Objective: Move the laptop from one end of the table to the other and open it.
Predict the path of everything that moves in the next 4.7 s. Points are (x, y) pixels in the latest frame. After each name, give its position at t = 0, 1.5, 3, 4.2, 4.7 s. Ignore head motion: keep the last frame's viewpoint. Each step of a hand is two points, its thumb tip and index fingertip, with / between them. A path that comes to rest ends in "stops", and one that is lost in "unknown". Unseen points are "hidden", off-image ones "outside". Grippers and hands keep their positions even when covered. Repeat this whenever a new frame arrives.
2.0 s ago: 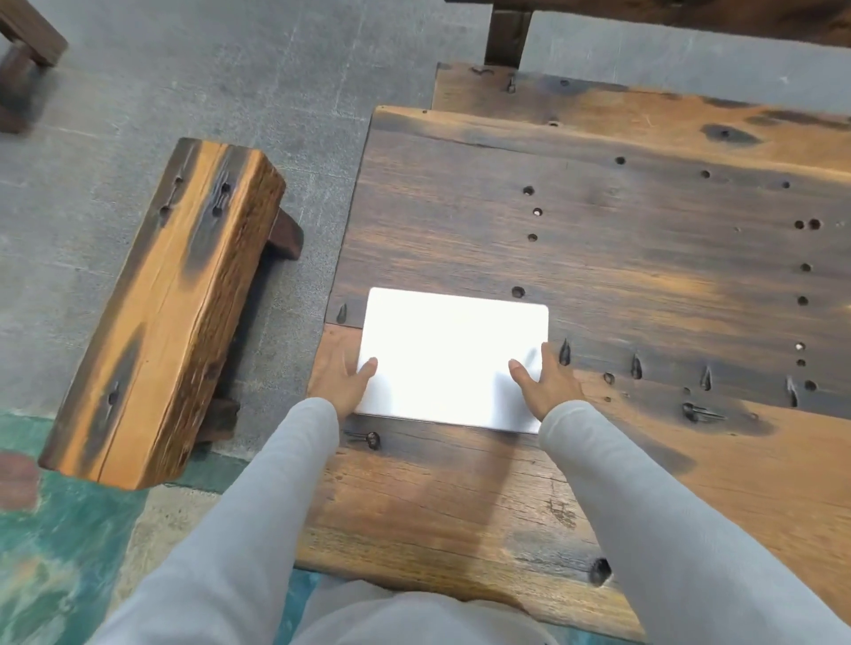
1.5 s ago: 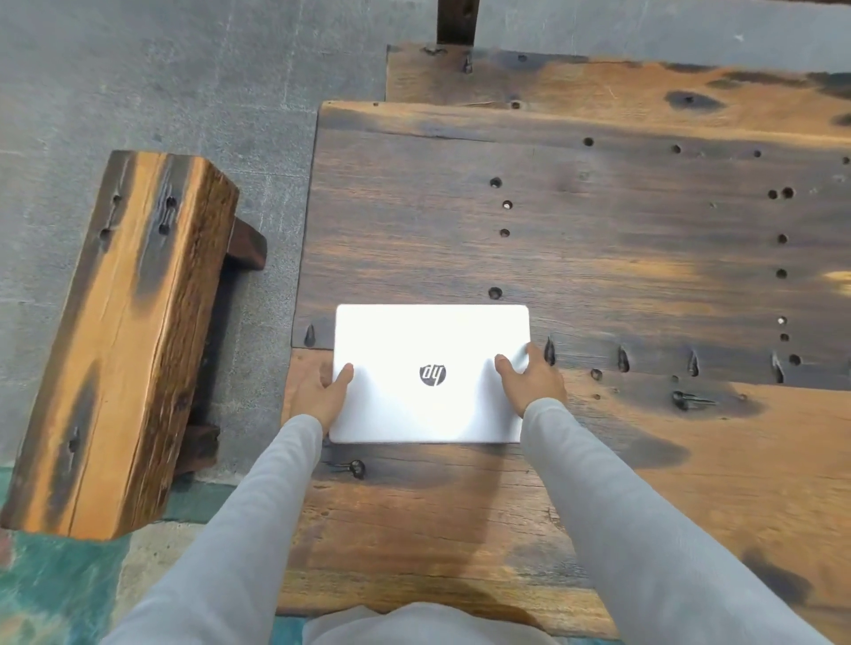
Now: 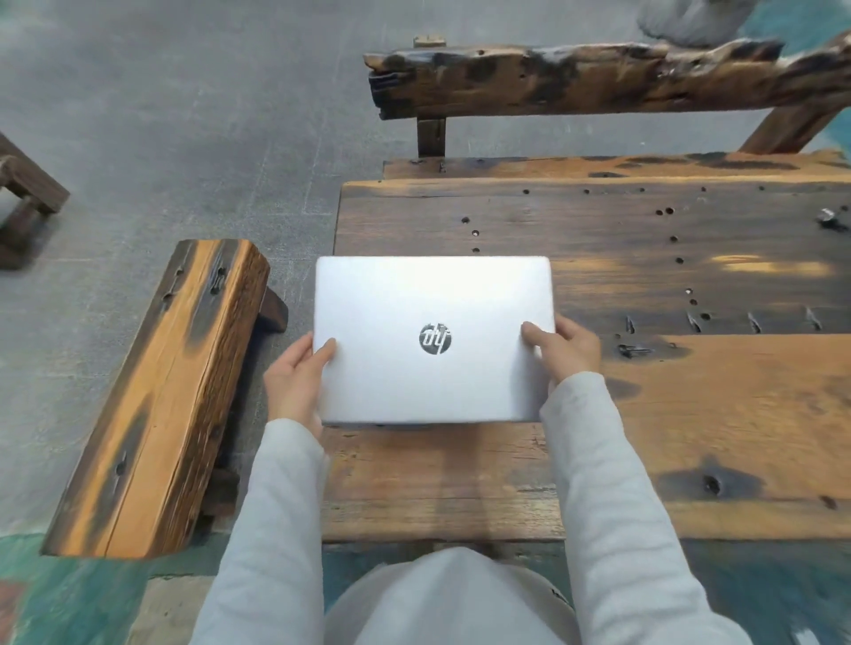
silver HP laptop: (433, 339) outside outside outside outside
left hand: (336, 343)/(325, 330) (668, 518)/(663, 505) outside (818, 322)/(795, 325) (781, 332)/(772, 331)
right hand: (521, 329)/(528, 317) outside outside outside outside

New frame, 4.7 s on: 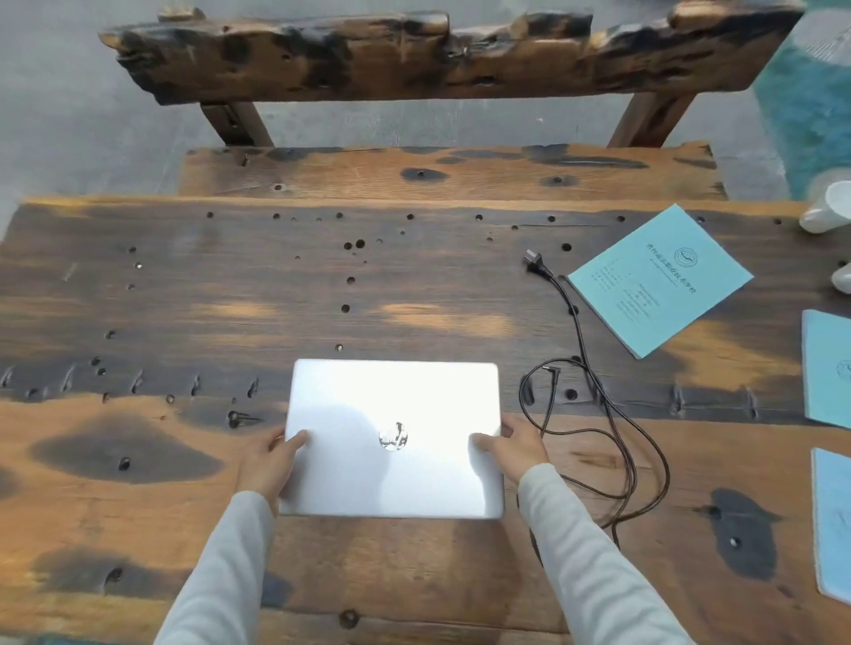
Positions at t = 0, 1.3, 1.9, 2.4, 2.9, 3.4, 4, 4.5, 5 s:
silver HP laptop: (394, 438) (431, 415) stops
left hand: (306, 432)/(305, 428) (354, 405)/(352, 411) (350, 409)/(351, 405) (351, 421)/(351, 411) (349, 438)/(349, 424) (354, 415)/(346, 438) (340, 412)/(350, 424) (332, 483)/(335, 472) (384, 496)/(385, 476)
right hand: (476, 442)/(479, 428) (496, 413)/(508, 400) (512, 418)/(516, 405) (511, 422)/(516, 414) (507, 438)/(514, 432) (511, 406)/(524, 430) (503, 444)/(518, 467) (440, 439)/(433, 453) (439, 437)/(431, 456)

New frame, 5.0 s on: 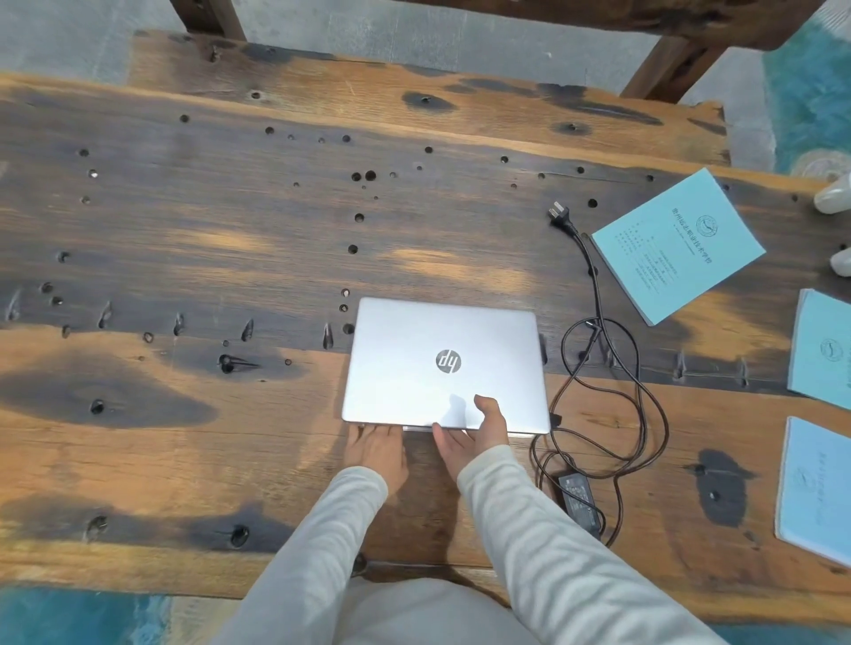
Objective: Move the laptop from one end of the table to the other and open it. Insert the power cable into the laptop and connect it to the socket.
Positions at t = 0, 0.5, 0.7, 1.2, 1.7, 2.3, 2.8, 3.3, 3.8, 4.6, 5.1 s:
silver HP laptop: (447, 366) (452, 362) (444, 367) (448, 319) (447, 316) (448, 321) (447, 327) (463, 319) stops
left hand: (398, 450)/(396, 429) (390, 452)/(390, 397) (388, 452)/(391, 396) (379, 453)/(389, 397) (371, 458)/(389, 397) (394, 463)/(392, 401) (364, 448)/(390, 397) (499, 390)/(496, 347) (540, 359)/(533, 327) (523, 354)/(532, 324) (518, 358)/(533, 323)
right hand: (466, 395)/(453, 412) (485, 346)/(478, 363) (506, 294)/(503, 321) (537, 142)/(511, 188) (526, 132)/(510, 180) (511, 403)/(526, 401) (499, 403)/(517, 407) (591, 350)/(599, 354) (591, 333)/(600, 322) (547, 343)/(548, 330) (547, 348)/(548, 330)

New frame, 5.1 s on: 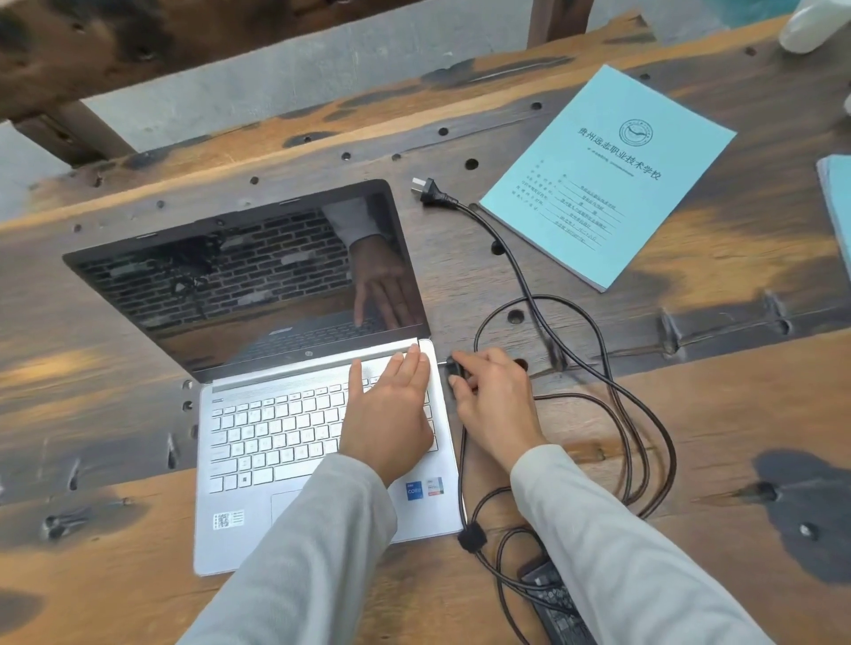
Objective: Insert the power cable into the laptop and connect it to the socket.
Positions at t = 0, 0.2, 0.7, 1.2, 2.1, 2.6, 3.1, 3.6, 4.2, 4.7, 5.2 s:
black power cable with adapter: (565, 395) (563, 396) (560, 397) (557, 395) (555, 395) (551, 395) (550, 396) (538, 392) (607, 398) hidden hidden
left hand: (412, 404)/(424, 346) (414, 400)/(424, 347) (416, 393)/(425, 348) (416, 393)/(424, 348) (422, 394)/(424, 349) (431, 395)/(425, 348) (440, 394)/(427, 352) (505, 322)/(495, 308) (549, 214)/(582, 224) unknown
right hand: (455, 374)/(452, 348) (456, 379)/(451, 352) (454, 373)/(455, 349) (446, 367)/(451, 351) (452, 366)/(454, 346) (450, 365)/(447, 345) (446, 366)/(445, 346) (519, 312)/(526, 288) (553, 241)/(550, 226) unknown

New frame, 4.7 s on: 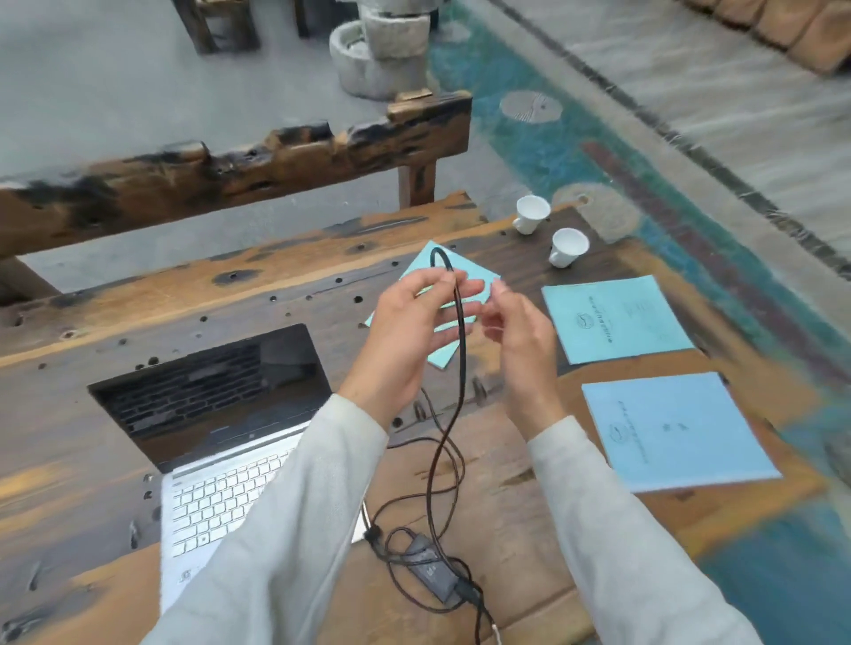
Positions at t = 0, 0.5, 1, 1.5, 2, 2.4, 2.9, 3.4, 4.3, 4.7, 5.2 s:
black power cable with adapter: (441, 452) outside outside hidden hidden hidden outside outside outside outside outside
left hand: (452, 277)/(468, 280) outside unknown
right hand: (496, 283)/(473, 309) outside/(746, 377) unknown

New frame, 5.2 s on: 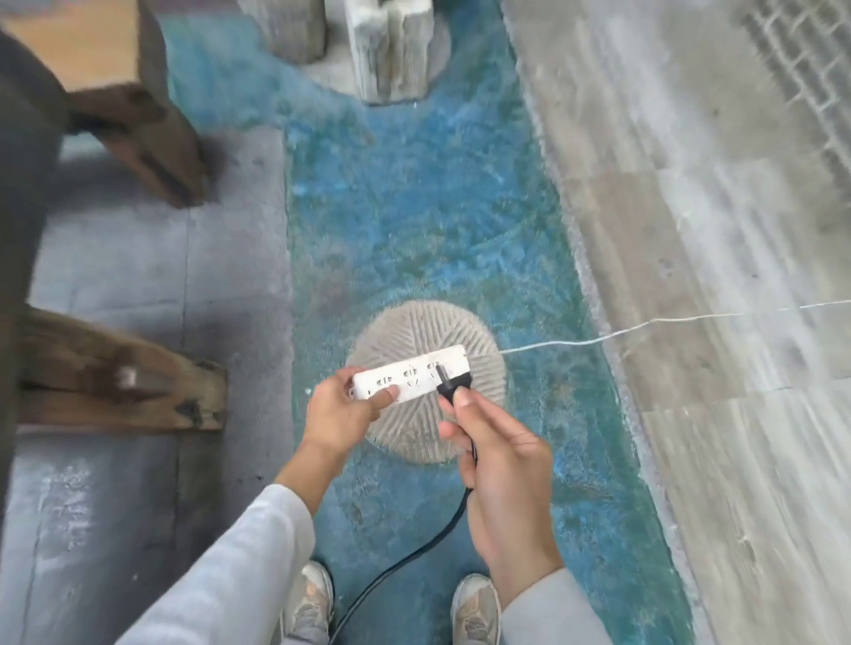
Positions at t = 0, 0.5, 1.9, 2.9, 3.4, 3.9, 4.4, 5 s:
black power cable with adapter: (452, 521) hidden hidden hidden hidden hidden hidden outside
white power strip: (410, 376) (775, 211) hidden hidden outside outside outside outside

